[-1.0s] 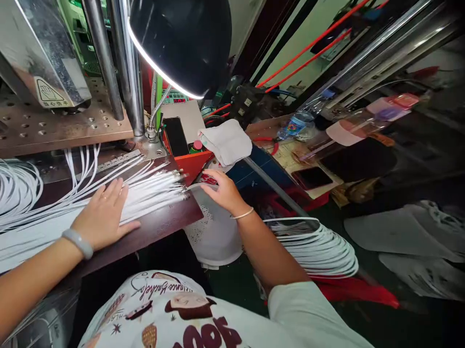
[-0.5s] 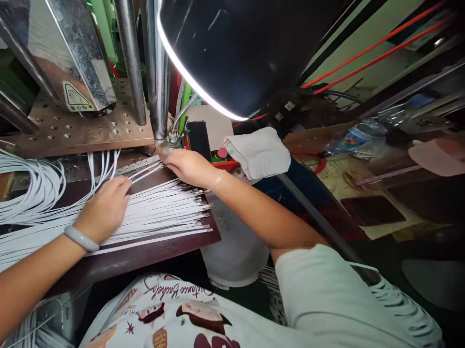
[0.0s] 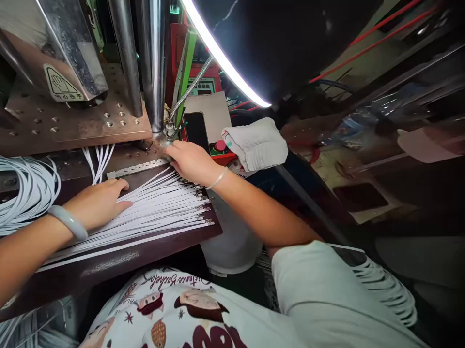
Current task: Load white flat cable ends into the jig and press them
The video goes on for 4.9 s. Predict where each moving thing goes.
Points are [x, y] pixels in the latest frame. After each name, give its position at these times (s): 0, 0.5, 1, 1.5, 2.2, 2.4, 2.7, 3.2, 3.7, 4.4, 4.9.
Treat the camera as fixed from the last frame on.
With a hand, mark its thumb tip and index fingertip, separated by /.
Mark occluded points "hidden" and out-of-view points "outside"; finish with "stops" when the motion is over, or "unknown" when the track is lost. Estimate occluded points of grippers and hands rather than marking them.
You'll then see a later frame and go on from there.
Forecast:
bunch of white flat cables: [145, 183] [156, 169] [150, 167] [97, 194] [102, 178] [106, 182] [125, 199] [137, 213] [139, 220] [146, 212] [142, 218]
left hand: [133, 199]/[127, 194] [153, 191]/[135, 197] [158, 187]/[131, 196] [121, 177]/[137, 179] [125, 163]/[124, 157] [124, 162]/[125, 160] [131, 179]/[134, 179] [126, 192]/[137, 193] [124, 192]/[137, 192] [126, 199]/[139, 195] [121, 192]/[132, 195]
right hand: [171, 161]/[164, 159] [200, 200]/[197, 194] [170, 189]/[157, 178] [132, 172]/[123, 164] [130, 179]/[132, 181] [132, 179]/[132, 182] [148, 178]/[148, 184] [148, 191]/[146, 194] [144, 195]/[149, 202] [156, 188]/[152, 193] [156, 194]/[151, 198]

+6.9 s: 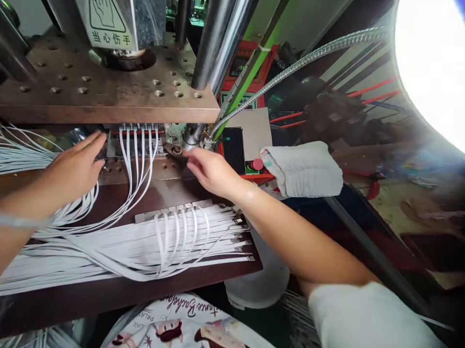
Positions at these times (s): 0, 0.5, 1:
bunch of white flat cables: [138, 164] [159, 183] hidden
white plastic molding runner: [138, 127] [137, 133] [132, 154]
left hand: [108, 162]/[112, 141] [133, 165]/[128, 162] [197, 228]/[194, 187]
right hand: [187, 162]/[181, 156] [168, 151]/[170, 158] [186, 158]/[155, 164]

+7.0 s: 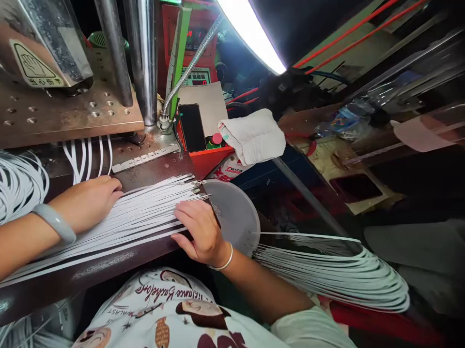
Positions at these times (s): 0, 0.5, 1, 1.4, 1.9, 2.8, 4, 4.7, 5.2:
bunch of white flat cables: hidden [139, 184] [139, 187] [148, 182] [92, 216] [86, 185] [131, 207] [135, 206] [138, 212]
left hand: [123, 201]/[118, 195] [120, 208]/[122, 204] [125, 192]/[114, 194] [145, 193]/[146, 190] [116, 190]/[136, 192] [118, 163]/[122, 162] [125, 191]/[130, 198] [121, 185]/[133, 183] [118, 186]/[131, 187]
right hand: [175, 234]/[171, 210] [178, 229]/[173, 213] [178, 227]/[171, 214] [172, 199]/[163, 180] [126, 175]/[118, 168] [132, 175]/[126, 158] [136, 187]/[139, 191] [141, 183]/[139, 189] [143, 186]/[143, 194]

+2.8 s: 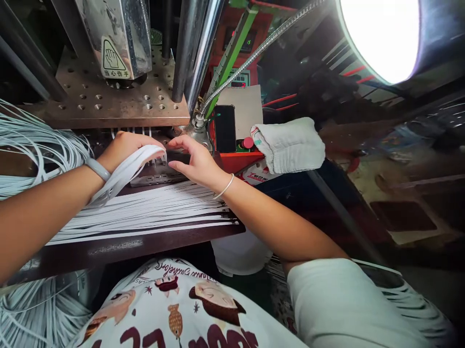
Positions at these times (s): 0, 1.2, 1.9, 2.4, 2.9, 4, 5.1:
bunch of white flat cables: [131, 167] [164, 194] [166, 194] [169, 200] [170, 199] [172, 200] [167, 201]
left hand: [163, 151]/[162, 151] [161, 179]/[163, 186] [158, 172]/[166, 172] [156, 173]/[166, 176] [151, 179]/[159, 180] [153, 177]/[164, 180] [132, 165]/[141, 169]
right hand: [167, 164]/[164, 148] [172, 176]/[172, 181] [174, 174]/[170, 180] [176, 177]/[173, 184] [189, 165]/[186, 167] [193, 164]/[189, 161] [189, 174]/[182, 177]

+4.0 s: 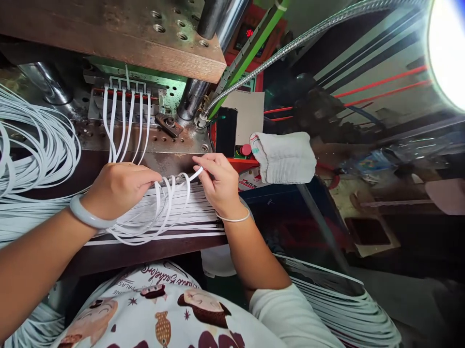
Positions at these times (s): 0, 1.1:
left hand: [149, 178]/[160, 181] [126, 162]/[135, 167]
right hand: [194, 167]/[190, 163] [188, 177]/[180, 180]

